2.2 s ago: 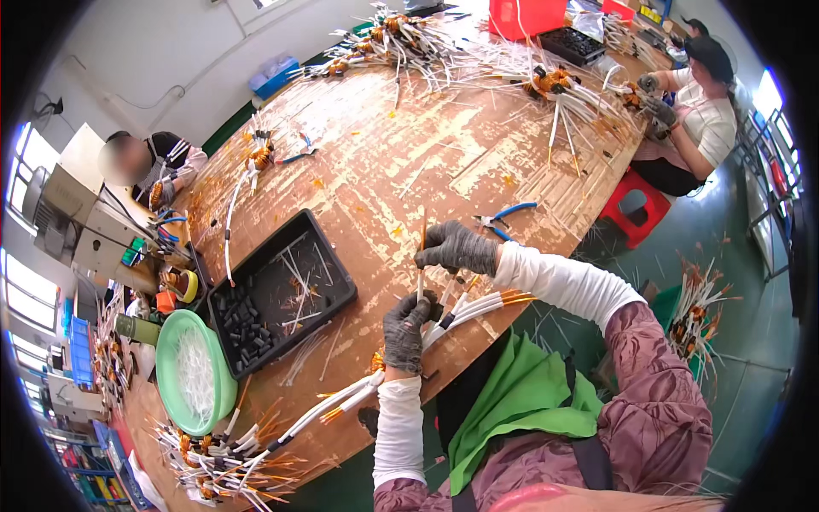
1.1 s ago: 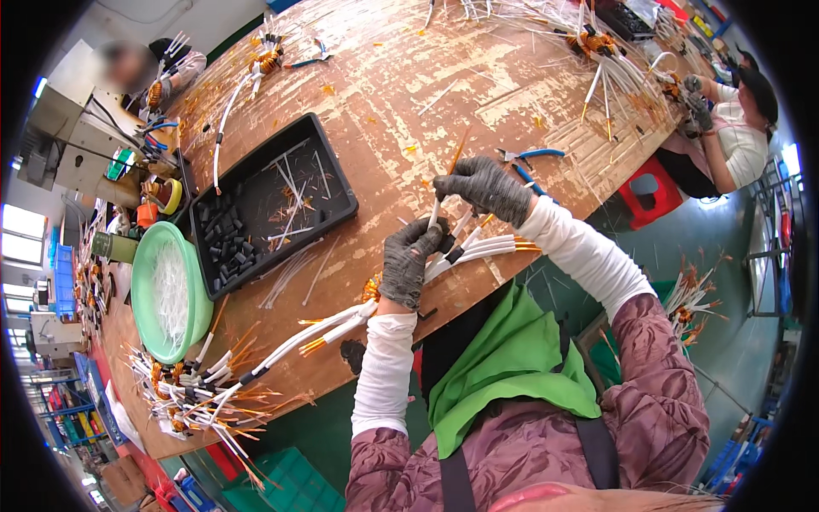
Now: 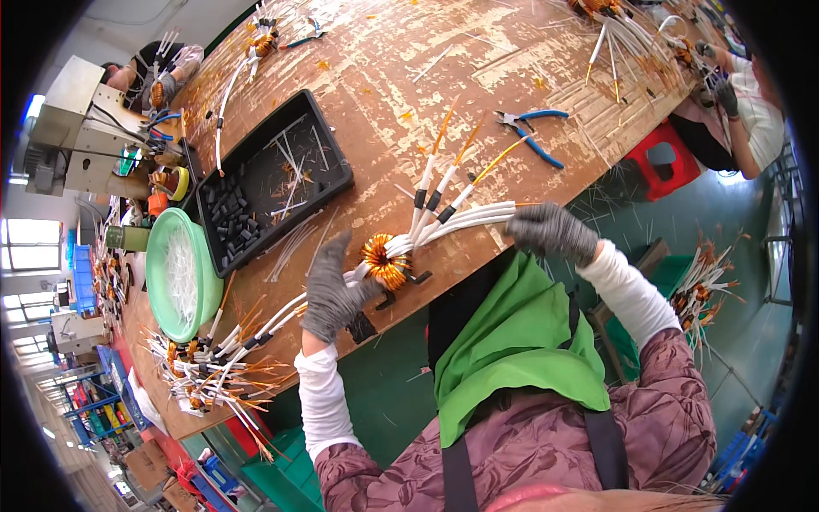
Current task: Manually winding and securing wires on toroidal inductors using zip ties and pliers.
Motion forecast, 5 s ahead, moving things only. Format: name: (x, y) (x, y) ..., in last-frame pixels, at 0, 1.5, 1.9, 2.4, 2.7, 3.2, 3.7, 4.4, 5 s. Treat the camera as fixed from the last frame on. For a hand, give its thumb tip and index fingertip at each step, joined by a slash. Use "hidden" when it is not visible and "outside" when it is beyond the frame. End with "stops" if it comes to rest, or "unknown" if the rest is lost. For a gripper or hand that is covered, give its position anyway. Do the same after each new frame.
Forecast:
copper toroidal inductor with white leads: (386, 261) (386, 261) (386, 261) (386, 261) (386, 261) (386, 261) (453, 218) (443, 238) (427, 240)
bunch of white zip ties: (289, 251) (295, 233) (322, 238) (377, 178) (400, 181) (431, 222) (484, 189) (485, 212) (487, 211)
white zip tie: hidden hidden hidden (314, 220) (298, 227) (360, 214) (415, 209) (443, 220) (457, 214)
left hand: (386, 281)/(349, 238) (291, 260)/(285, 255) (326, 242)/(328, 238) (322, 241)/(324, 242) (308, 231)/(308, 227) (378, 218)/(380, 217) (425, 204)/(417, 199) (437, 214)/(436, 202) (458, 224)/(460, 207)
right hand: (515, 225)/(512, 234) (513, 219)/(504, 221) (331, 237)/(323, 233) (386, 138)/(365, 149) (406, 128)/(384, 141) (419, 241)/(412, 244) (471, 197)/(458, 193) (464, 212)/(458, 219) (469, 228)/(468, 228)

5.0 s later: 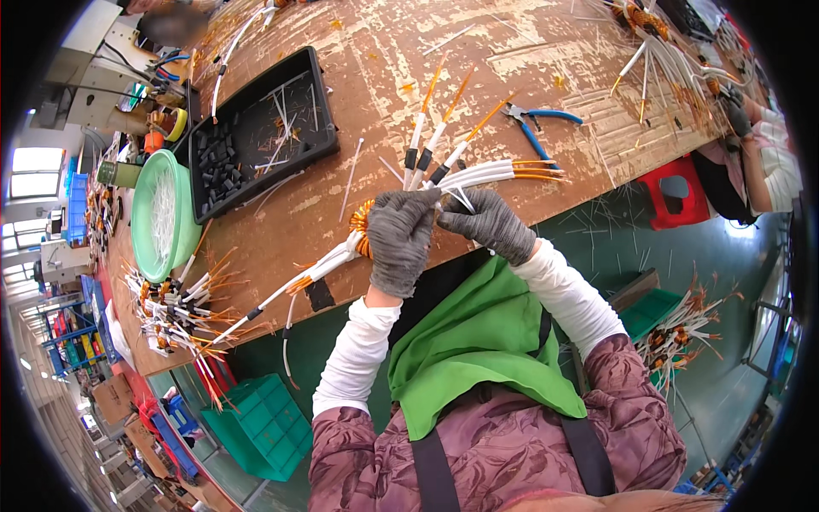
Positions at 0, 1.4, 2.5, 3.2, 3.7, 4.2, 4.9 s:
copper toroidal inductor with white leads: (371, 229) (368, 228) (384, 216) (374, 225) (378, 225) (401, 224) (381, 232)
bunch of white zip ties: (466, 202) (467, 183) (468, 167) (470, 173) (474, 185) (498, 177) (490, 187)
white zip tie: (435, 198) (451, 226) (442, 226) (441, 240) (454, 252) (451, 231) (419, 263)
left hand: (433, 209)/(438, 192) (446, 184)/(440, 170) (420, 156)/(419, 152) (433, 171)/(432, 158) (452, 204)/(461, 189) (426, 219)/(412, 179) (395, 261)/(389, 214)
right hand: (446, 216)/(445, 215) (472, 196)/(452, 202) (461, 173)/(459, 187) (463, 180)/(458, 192) (460, 206)/(459, 206) (474, 191)/(465, 188) (488, 219)/(488, 206)

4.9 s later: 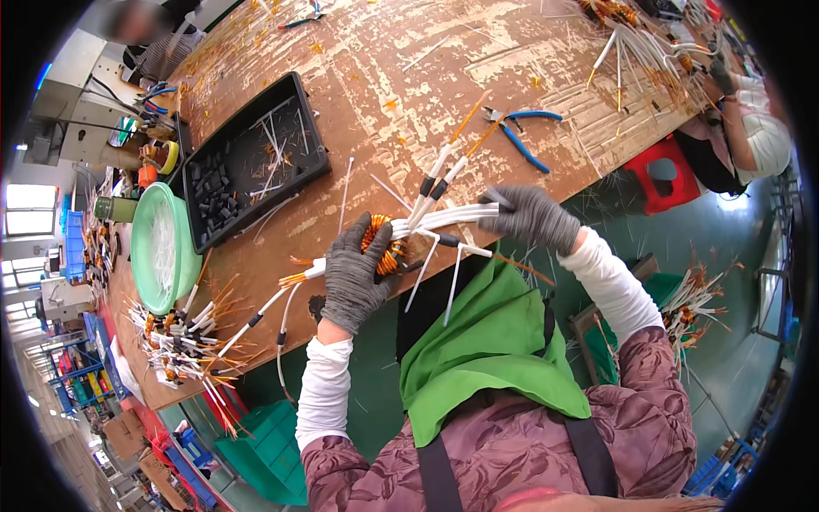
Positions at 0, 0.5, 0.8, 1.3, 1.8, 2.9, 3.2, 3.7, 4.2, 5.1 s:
bunch of white zip ties: (482, 192) (478, 198) (479, 195) (471, 197) (475, 195) (451, 198) (453, 198) (453, 201) (459, 218) (471, 192)
left hand: (397, 273)/(388, 227) (400, 273)/(393, 224) (392, 269)/(385, 224) (392, 218)/(394, 213) (387, 210)/(381, 200) (392, 186)/(398, 183) (404, 214)/(412, 204) (421, 208)/(419, 199) (442, 242)/(446, 222) (410, 249)/(373, 218)
right hand: (484, 223)/(482, 210) (462, 209)/(455, 208) (480, 209)/(468, 211) (468, 213)/(456, 221) (469, 202)/(454, 212) (443, 223)/(442, 218) (448, 221)/(441, 221) (451, 219)/(439, 217) (444, 243)/(436, 231) (452, 205)/(441, 204)

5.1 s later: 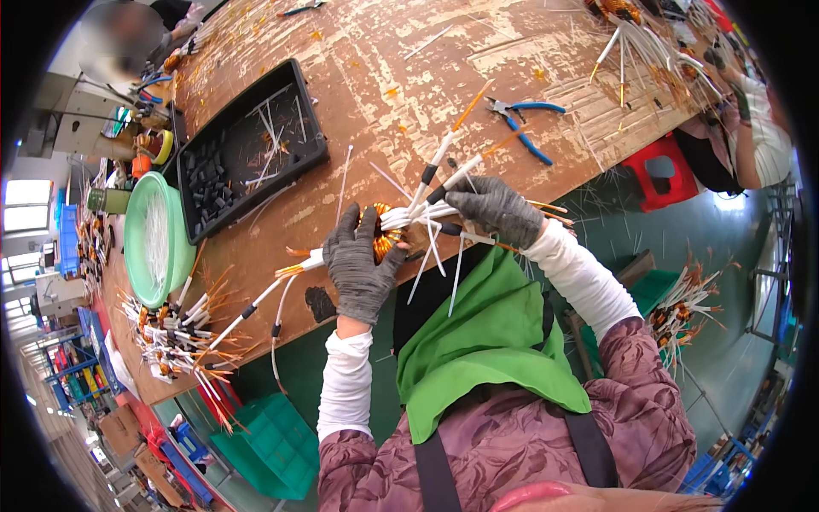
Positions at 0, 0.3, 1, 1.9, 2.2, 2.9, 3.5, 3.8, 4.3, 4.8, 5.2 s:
bunch of white zip ties: (470, 184) (443, 181) hidden hidden hidden hidden hidden hidden hidden hidden hidden
white zip tie: (343, 183) (343, 183) (343, 183) (343, 183) (343, 183) (343, 183) (343, 183) (343, 183) (343, 183) (361, 133) (347, 210)
left hand: (406, 242)/(369, 210) (436, 202)/(418, 183) (398, 159)/(400, 158) (426, 189)/(424, 180) (432, 192)/(430, 185) (446, 203)/(447, 194) (443, 211)/(444, 192) (335, 206)/(321, 198) (331, 207)/(325, 200) (339, 171)/(329, 153) (348, 201)/(359, 194)
right hand: (450, 197)/(439, 196) (450, 216)/(438, 202) (475, 184)/(462, 178) (466, 205)/(446, 212) (467, 204)/(447, 213) (468, 207)/(450, 217) (466, 272)/(480, 281) (508, 203)/(506, 234) (449, 147)/(444, 148) (422, 147)/(422, 164) (444, 183)/(443, 186)

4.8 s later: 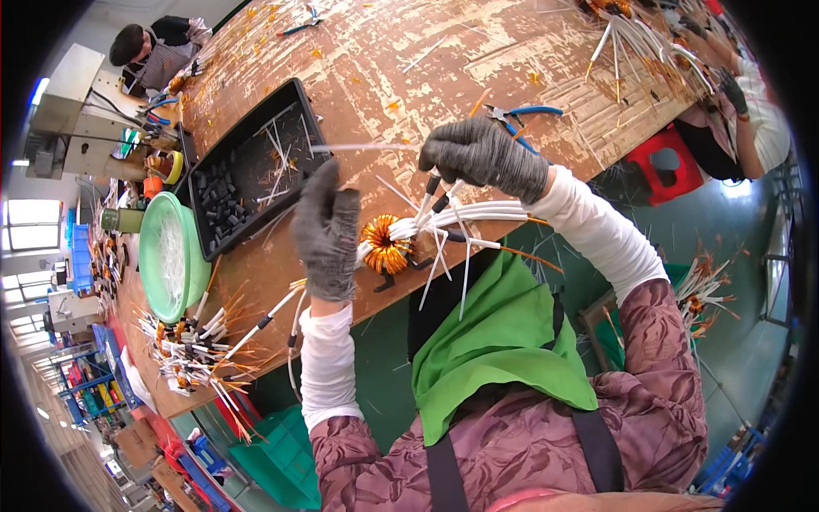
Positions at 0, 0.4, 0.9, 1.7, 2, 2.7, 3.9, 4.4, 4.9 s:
copper toroidal inductor with white leads: (385, 243) (396, 245) (400, 252) (386, 255) (384, 250) (383, 249) (382, 248) (380, 252) (391, 249)
white zip tie: (369, 147) (359, 220) (390, 188) (427, 212) (430, 210) (432, 212) (430, 206) (434, 226) (449, 231)
left hand: (350, 184)/(339, 167) (360, 213)/(370, 205) (405, 183)/(415, 187) (424, 207)/(422, 197) (429, 207)/(427, 198) (429, 206)/(426, 196) (443, 225)/(440, 207) (437, 214)/(429, 199) (422, 231)/(411, 216)
right hand: (428, 158)/(428, 174) (451, 191)/(451, 193) (451, 207)/(443, 196) (463, 217)/(452, 210) (465, 219)/(453, 212) (466, 220)/(452, 211) (453, 226)/(455, 218) (449, 243)/(453, 242) (446, 182)/(444, 190)

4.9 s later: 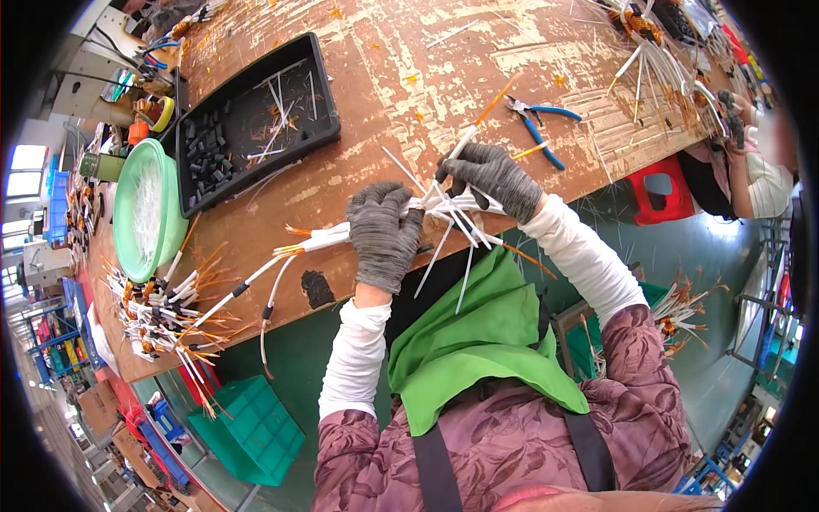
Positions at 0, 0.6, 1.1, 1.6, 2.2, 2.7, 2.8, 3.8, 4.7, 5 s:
white zip tie: (453, 215) (462, 241) (459, 233) (459, 233) (459, 233) (459, 233) (459, 233) (453, 235) (455, 238) (460, 244)
white zip tie: hidden hidden (267, 182) (280, 184) (275, 190) (334, 151) (357, 119) (437, 163) (450, 182) (458, 181)
left hand: (420, 211)/(411, 194) (407, 226)/(405, 206) (239, 209)/(234, 204) (258, 197)/(258, 195) (280, 208)/(278, 201) (345, 180)/(354, 163) (360, 169)/(363, 149) (425, 166)/(433, 156) (440, 178)/(437, 169) (457, 189)/(456, 178)
right hand: (454, 164)/(449, 172) (467, 202)/(453, 196) (493, 177)/(483, 168) (502, 183)/(492, 179) (496, 171)/(485, 165) (390, 182)/(391, 199) (411, 171)/(411, 186) (470, 173)/(466, 189) (474, 186)/(463, 194) (474, 189)/(466, 199)

